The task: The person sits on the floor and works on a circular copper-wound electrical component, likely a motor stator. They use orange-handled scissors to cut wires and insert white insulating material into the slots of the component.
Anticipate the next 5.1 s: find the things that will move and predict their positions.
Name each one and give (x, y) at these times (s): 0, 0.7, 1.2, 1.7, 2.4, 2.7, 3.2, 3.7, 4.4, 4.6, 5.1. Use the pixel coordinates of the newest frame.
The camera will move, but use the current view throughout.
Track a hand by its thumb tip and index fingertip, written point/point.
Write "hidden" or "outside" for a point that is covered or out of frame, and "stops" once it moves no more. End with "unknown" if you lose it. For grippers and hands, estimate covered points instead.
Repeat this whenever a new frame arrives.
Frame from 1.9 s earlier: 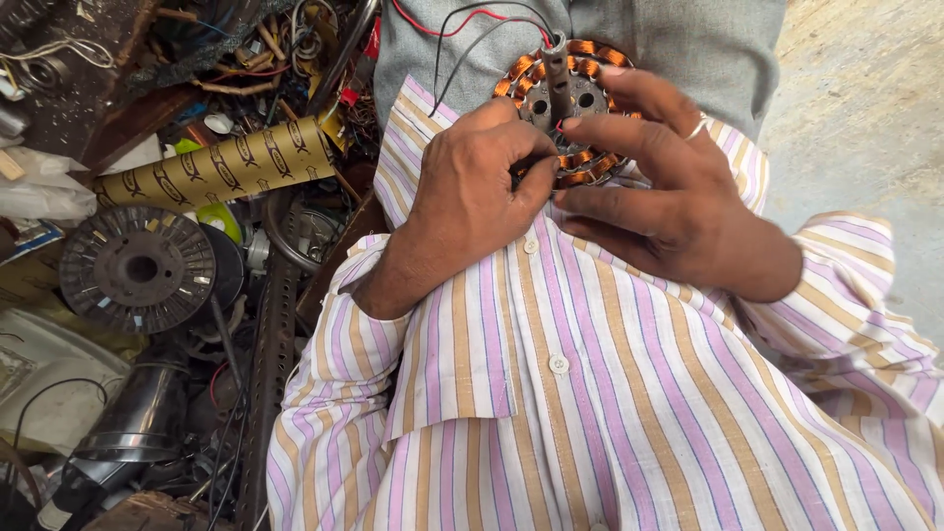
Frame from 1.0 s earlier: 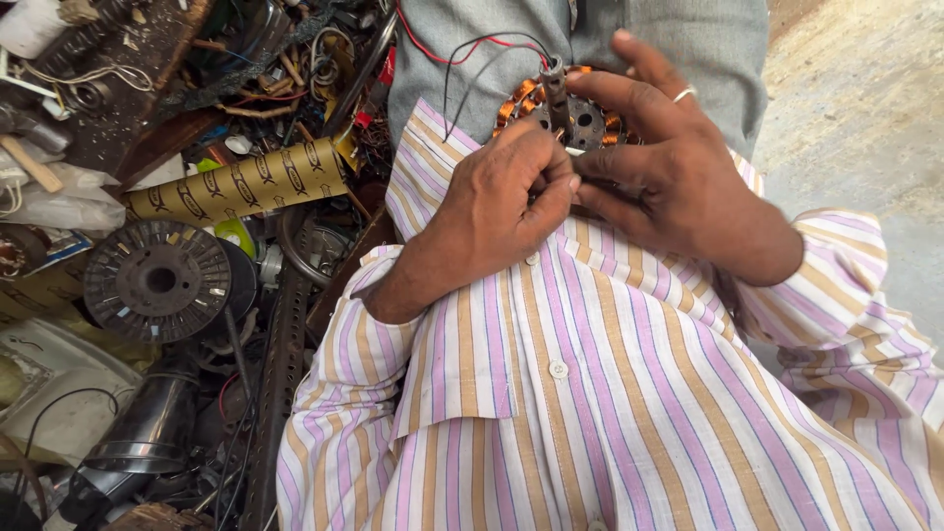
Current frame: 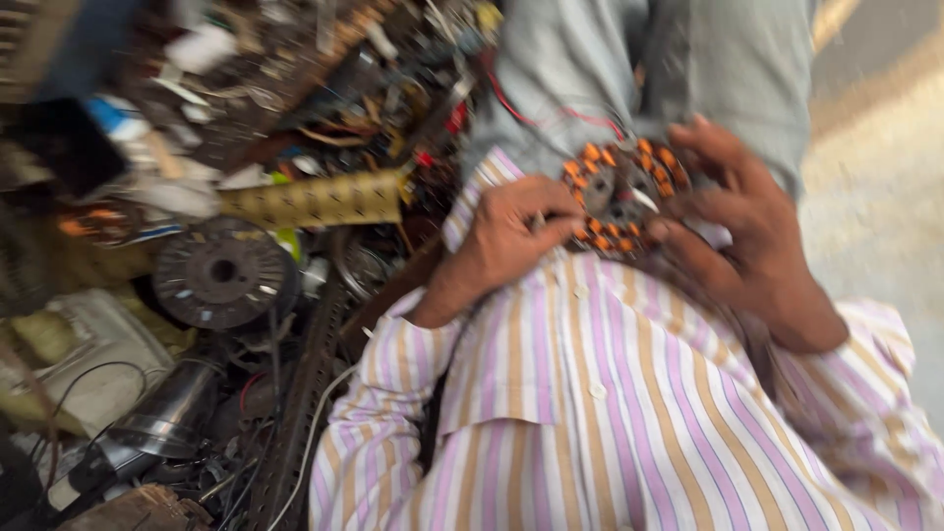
copper-wound motor stator: (624, 198) (620, 179) (620, 179) (620, 179) (620, 179) (620, 179) (620, 179) (613, 179) (597, 184) (608, 177) (632, 69)
left hand: (578, 221)/(576, 209) (348, 68)/(340, 64) outside outside (160, 509)/(230, 491) outside (192, 462)/(261, 425) (409, 195)/(406, 193) (398, 185)/(394, 201) (398, 181)/(395, 199) (393, 160)/(387, 165)
right hand: (660, 228)/(668, 211) (739, 163)/(758, 148) (703, 118)/(718, 103) (701, 112)/(713, 99) (663, 101)/(668, 82) (670, 100)/(674, 83) (681, 103)/(692, 89) (622, 136)/(631, 100) (574, 115)/(581, 132) (590, 90)/(597, 116) outside

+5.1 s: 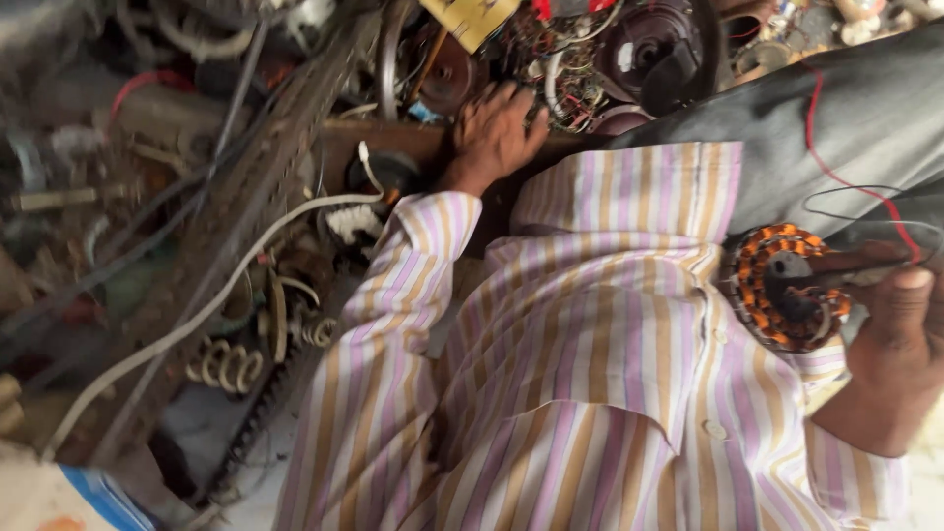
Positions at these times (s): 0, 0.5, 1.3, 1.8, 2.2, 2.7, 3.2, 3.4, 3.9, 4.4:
copper-wound motor stator: (791, 286) (750, 316) (743, 320) (737, 319) (723, 331) (702, 372) (696, 351) (695, 344) (676, 311) (688, 304)
white insulating sleeve: hidden hidden hidden hidden hidden (769, 447) (740, 434) (761, 429) hidden hidden
left hand: (546, 107)/(531, 96) (551, 157)/(529, 154) (569, 138)/(558, 133) unknown
right hand: (915, 289)/(868, 275) (876, 356)/(845, 329) (884, 348)/(853, 326) (875, 347)/(852, 322) (856, 366)/(844, 344) (789, 466)/(778, 421) (729, 430)/(743, 424) (762, 431)/(764, 425) (679, 361)/(696, 350) (689, 360)/(709, 356)

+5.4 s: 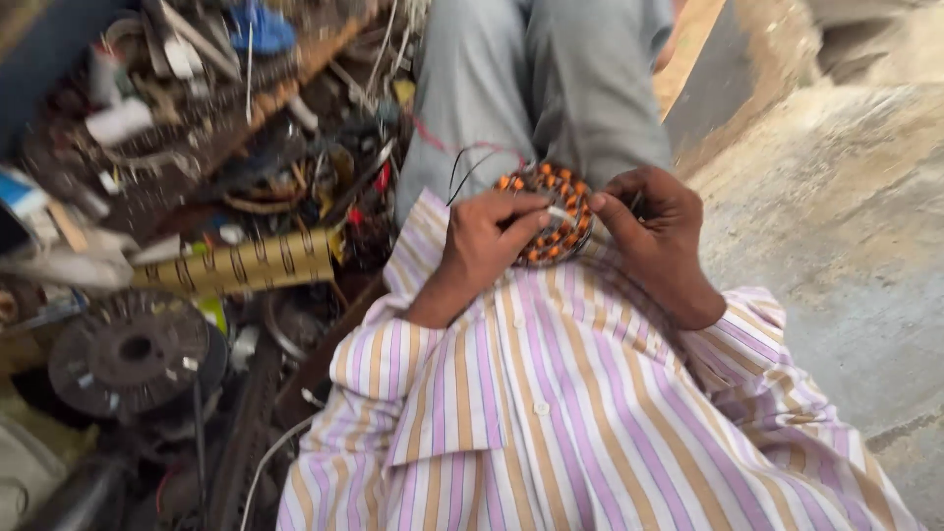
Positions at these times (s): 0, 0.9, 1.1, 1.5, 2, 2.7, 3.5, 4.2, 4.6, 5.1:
white insulating sleeve: hidden hidden (621, 191) (595, 199) (594, 202) (584, 209) (573, 218) hidden hidden hidden
left hand: (541, 220)/(539, 204) (555, 220)/(551, 205) (554, 217)/(549, 212) (557, 217)/(551, 212) (556, 215)/(550, 212) (558, 222)/(552, 207) (551, 218)/(552, 210) (566, 234)/(557, 217) (557, 225)/(549, 230) (559, 226)/(554, 229)
right hand: (594, 199)/(605, 199) (572, 214)/(570, 207) (595, 198)/(594, 180) (590, 203)/(589, 183) (589, 200)/(587, 187) (569, 217)/(583, 211) (575, 223)/(575, 211) (570, 231)/(575, 219) (575, 240)/(580, 223) (591, 232)/(581, 221)

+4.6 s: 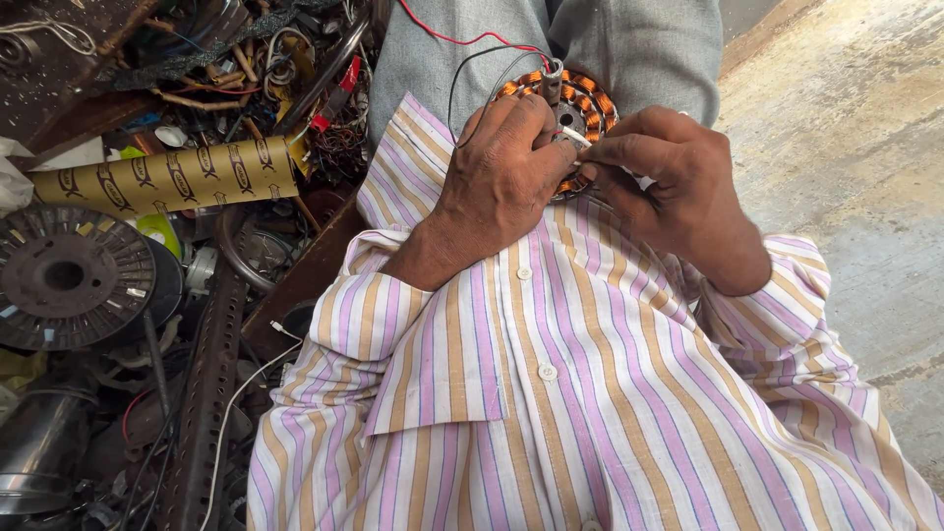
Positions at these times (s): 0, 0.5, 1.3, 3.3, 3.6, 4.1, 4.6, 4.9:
left hand: (565, 153)/(556, 159) (568, 154)/(561, 157) (547, 163)/(547, 158) unknown
right hand: (586, 173)/(595, 153) (607, 164)/(598, 151) (571, 179)/(578, 152) (672, 126)/(703, 74) (643, 169)/(664, 150) (595, 182)/(596, 164) (613, 170)/(616, 170) (624, 155)/(622, 150)

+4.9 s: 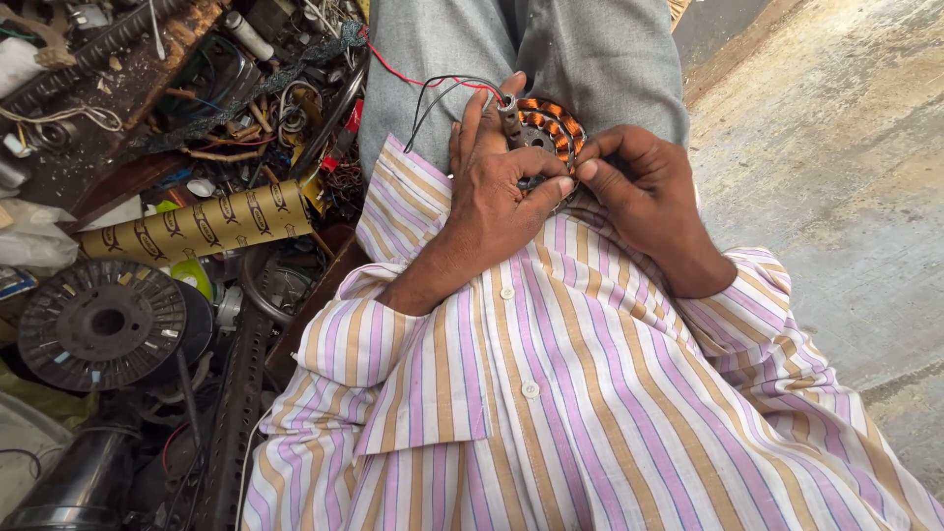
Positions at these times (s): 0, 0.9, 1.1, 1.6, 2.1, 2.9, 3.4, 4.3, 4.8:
left hand: (565, 187)/(561, 178) (559, 186)/(550, 187) (556, 185)/(549, 186) (556, 186)/(550, 185) (556, 186)/(549, 187) (555, 187)/(549, 189) (547, 189)/(547, 179) (539, 185)/(547, 170) (548, 181)/(544, 165)
right hand: (585, 166)/(583, 162) (591, 150)/(587, 142) (590, 153)/(586, 145) (592, 154)/(588, 145) (591, 154)/(587, 146) (589, 159)/(585, 150) (588, 168)/(583, 158) (550, 168)/(574, 167) (555, 160)/(578, 165)

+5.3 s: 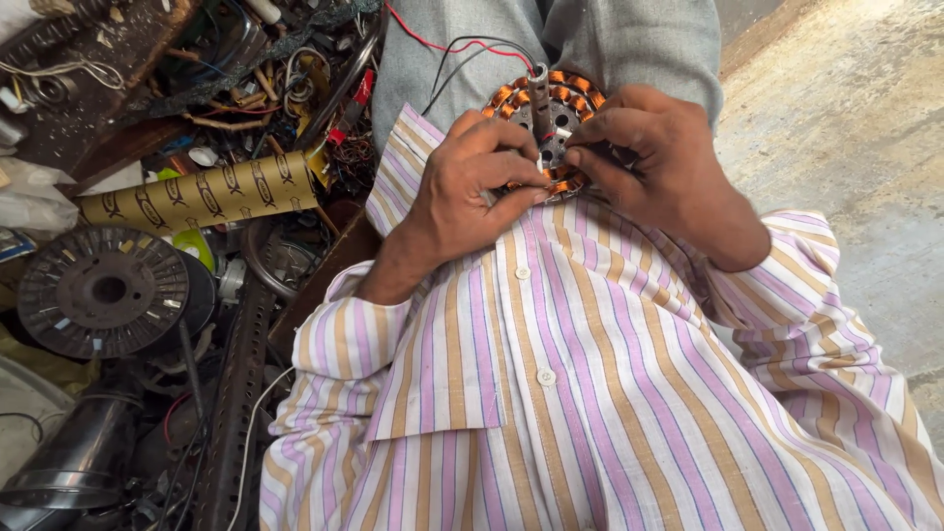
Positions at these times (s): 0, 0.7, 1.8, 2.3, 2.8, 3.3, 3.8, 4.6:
left hand: (540, 195)/(536, 179) (561, 163)/(559, 154) (581, 174)/(569, 160) (577, 169)/(565, 163) (571, 163)/(562, 159) (569, 164)/(562, 159) (572, 163)/(560, 161) (553, 170)/(541, 164)
right hand: (573, 158)/(585, 141) (577, 167)/(595, 151) (586, 140)/(596, 136) (606, 170)/(586, 147) (625, 154)/(598, 130) (608, 166)/(600, 133) (607, 153)/(603, 130) (581, 169)/(580, 151)

